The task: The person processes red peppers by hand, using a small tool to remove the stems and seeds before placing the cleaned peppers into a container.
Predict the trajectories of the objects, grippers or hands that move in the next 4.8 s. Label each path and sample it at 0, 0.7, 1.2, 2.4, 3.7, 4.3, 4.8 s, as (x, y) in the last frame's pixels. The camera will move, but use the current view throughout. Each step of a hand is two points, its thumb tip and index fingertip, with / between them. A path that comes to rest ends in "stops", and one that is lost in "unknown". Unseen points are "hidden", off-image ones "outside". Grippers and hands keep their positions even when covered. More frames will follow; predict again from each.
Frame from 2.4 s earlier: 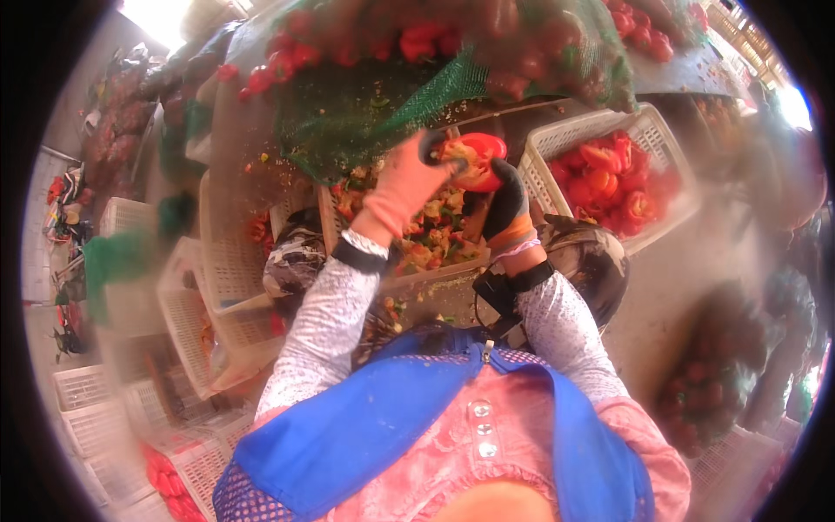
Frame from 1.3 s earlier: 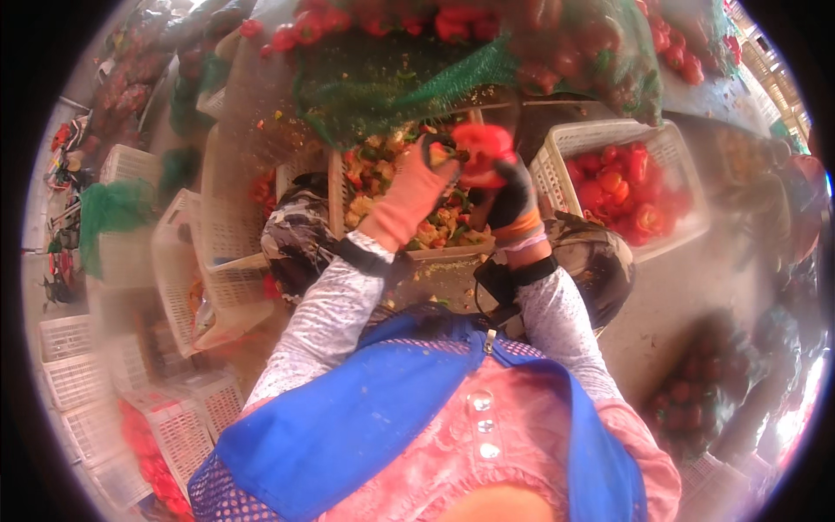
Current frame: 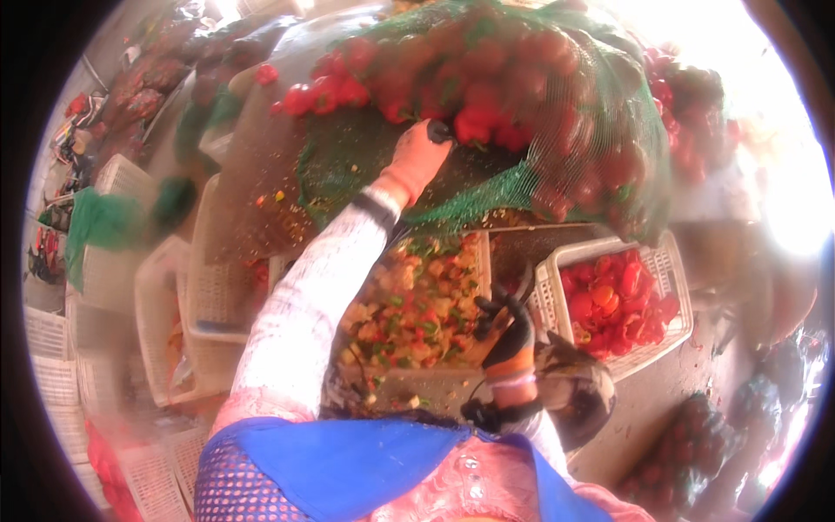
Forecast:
small curved knife with wooden handle: (522, 290) (486, 276) (418, 251) (414, 209) (552, 251) (558, 267) (566, 271)
red bell pepper: hidden (401, 188) (399, 206) (381, 191) (509, 292) (517, 308) (525, 310)
left hand: (452, 139)/(445, 126) (410, 204)/(397, 168) (406, 227)/(380, 192) (391, 198)/(363, 170) (467, 263)/(473, 252) (474, 318)/(482, 296) (421, 283)/(417, 265)
right hand: (513, 297)/(495, 285) (471, 297)/(463, 281) (419, 239)/(422, 229) (422, 242)/(430, 226) (572, 300)/(521, 275) (569, 308)/(516, 282) (576, 304)/(529, 279)

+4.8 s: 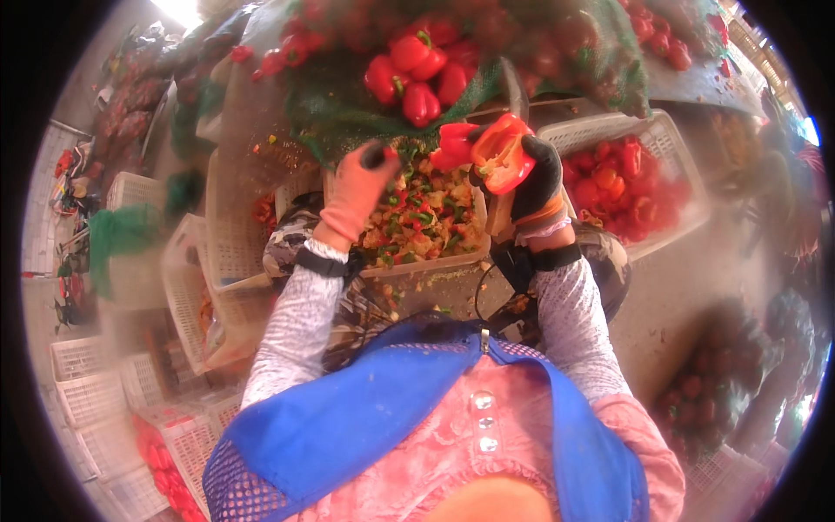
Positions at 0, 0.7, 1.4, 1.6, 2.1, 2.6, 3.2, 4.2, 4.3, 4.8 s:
small curved knife with wooden handle: (517, 107) (492, 130) (519, 119) (526, 118) (531, 122) (536, 124) (501, 126) (477, 151) (479, 152) (522, 142)
red bell pepper: (420, 103) (420, 103) (420, 103) (420, 103) (420, 103) (423, 115) (469, 143) (446, 181) (447, 189) (474, 155)
left hand: (397, 161)/(392, 147) (482, 196)/(487, 179) (438, 185)/(439, 162) (488, 182)/(504, 167) (415, 150)/(399, 126) (409, 105)/(428, 100) (473, 164)/(458, 113) (445, 154)/(450, 151) (441, 155)/(443, 149) (488, 109)/(478, 78)
right hand: (536, 134)/(486, 124) (501, 139)/(481, 148) (530, 130)/(495, 134) (492, 161)/(491, 151) (644, 140)/(671, 132) (512, 147)/(520, 124) (464, 161)/(473, 128) (471, 199)/(455, 174) (473, 198)/(457, 175) (490, 161)/(492, 138)

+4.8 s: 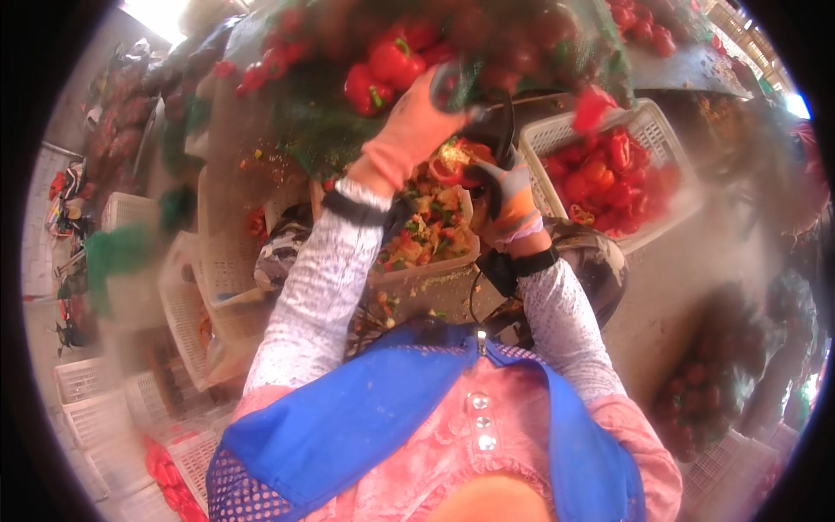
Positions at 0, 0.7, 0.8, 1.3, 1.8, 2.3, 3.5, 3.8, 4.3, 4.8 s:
small curved knife with wooden handle: (504, 144) (491, 143) (497, 138) (497, 146) (495, 140) (499, 141) (484, 123) (477, 129) (464, 139) (466, 145)
red bell pepper: (436, 87) (436, 87) (436, 87) (436, 87) (436, 87) (436, 87) (450, 126) (445, 153) (437, 170) (440, 174)
left hand: (466, 113)/(455, 82) (449, 171)/(437, 148) (446, 169)/(436, 148) (422, 197)/(425, 179) (419, 183)/(413, 147) (401, 171)/(402, 166) (436, 140)/(429, 98) (431, 192)/(420, 129) (439, 202)/(427, 149) (454, 203)/(435, 158)
right hand: (472, 165)/(473, 142) (463, 165)/(466, 151) (463, 163)/(464, 150) (464, 162)/(465, 154) (462, 162)/(468, 149) (466, 161)/(472, 147) (455, 142)/(472, 113) (452, 166)/(466, 119) (432, 182)/(454, 149) (435, 181)/(457, 163)

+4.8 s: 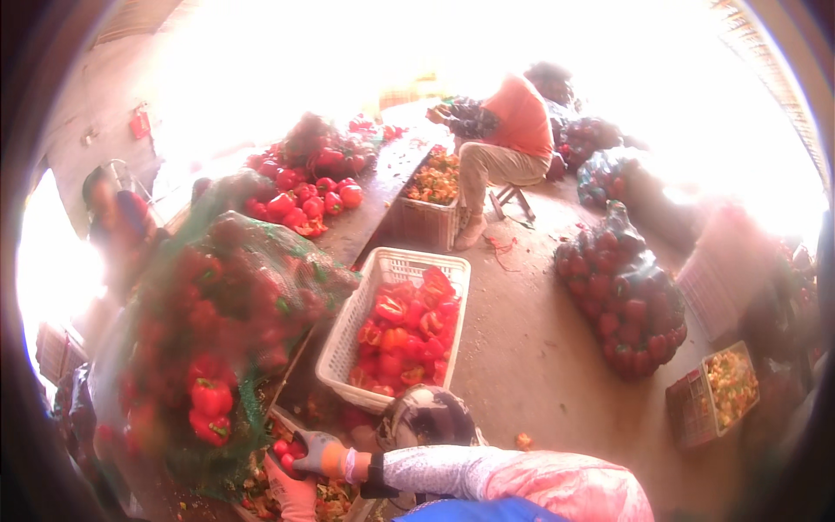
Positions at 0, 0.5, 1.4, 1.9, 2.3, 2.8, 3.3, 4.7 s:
small curved knife with wooden handle: (287, 424) (292, 426) (299, 420) (302, 422) (298, 427) (340, 466) (341, 468) (298, 430)
red bell pepper: (290, 455) (281, 470) (298, 465) (287, 454) (285, 462) (296, 453) (301, 439) hidden
left hand: (318, 463)/(281, 446) (282, 464)/(267, 450) (284, 466)/(287, 452) (295, 469)/(280, 462) (306, 467)/(297, 456) (294, 479)/(298, 475) (280, 498)/(270, 476) (296, 473)/(279, 453)
right hand: (291, 462)/(295, 438) (298, 472)/(286, 444) (296, 446)/(286, 436) (296, 451)/(295, 433) (296, 451)/(292, 439) (308, 426)/(297, 429) (306, 421)/(297, 426) (297, 455)/(292, 447)

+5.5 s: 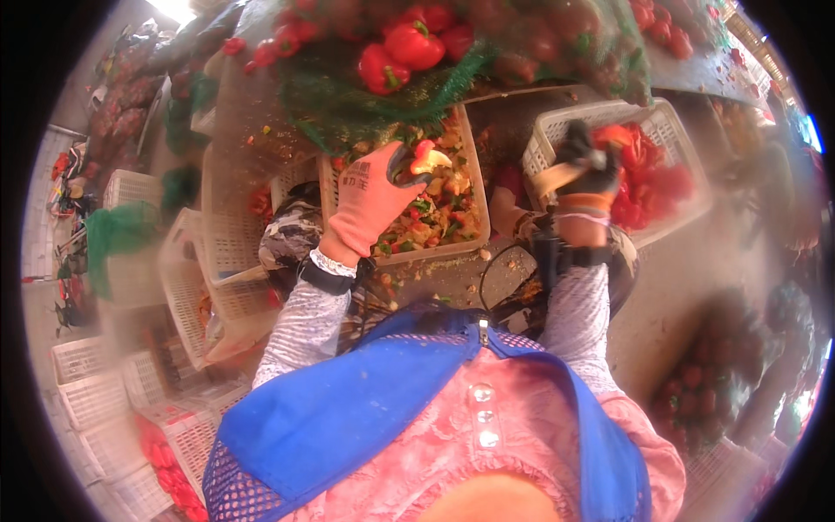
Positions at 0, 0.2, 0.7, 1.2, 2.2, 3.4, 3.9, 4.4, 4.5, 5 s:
small curved knife with wooden handle: (564, 170) (560, 182) (489, 160) (543, 184) (425, 113) (409, 81) (423, 107) (425, 87) (429, 83) (447, 107)
red bell pepper: (384, 69) (384, 69) (384, 69) (384, 69) (368, 100) (388, 83) (392, 85) (394, 100) (405, 103) (412, 133)
left hand: (424, 181)/(410, 158) (438, 177)/(427, 149) (454, 198)/(440, 175) (413, 193)/(406, 153) (363, 121)/(337, 99) (393, 105)/(362, 74) (402, 112)/(363, 79) (394, 98)/(378, 75) (399, 102)/(387, 83) (420, 133)/(406, 105)
right hand: (609, 148)/(582, 128) (603, 144)/(578, 126) (455, 177)/(453, 172) (578, 149)/(557, 146) (428, 135)/(417, 127) (421, 97)/(419, 99) (416, 104)/(419, 102) (427, 112)/(430, 106) (427, 110)/(441, 96) (418, 132)/(428, 121)

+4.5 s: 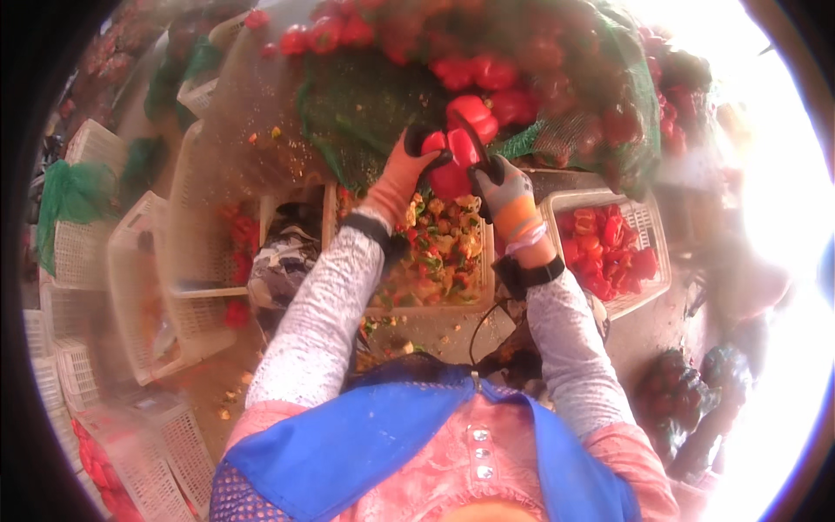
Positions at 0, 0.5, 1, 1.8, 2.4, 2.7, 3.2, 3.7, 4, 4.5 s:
small curved knife with wooden handle: (479, 147) (500, 183) (526, 191) (570, 225) (544, 228) (541, 228) (537, 228) (533, 228) (520, 229) (572, 258)
red bell pepper: (450, 161) (474, 206) (490, 224) (529, 251) (520, 242) (497, 244) (516, 239) (516, 244) (505, 243) hidden
left hand: (436, 154)/(425, 128) (473, 204)/(455, 165) (461, 188)/(460, 184) (417, 210)/(418, 209) (481, 231)/(483, 218) (479, 231)/(478, 215) (464, 256)/(472, 230) (487, 241)/(483, 204) (467, 239)/(475, 222) (409, 239)/(406, 209)
right hand: (473, 176)/(484, 163) (470, 202)/(474, 189) (486, 214)/(487, 201) (544, 247)/(514, 220) (514, 262)/(508, 220) (490, 255)/(504, 220) (505, 238)/(495, 228) (499, 236)/(500, 225) (489, 240)/(491, 233) (606, 243)/(588, 223)

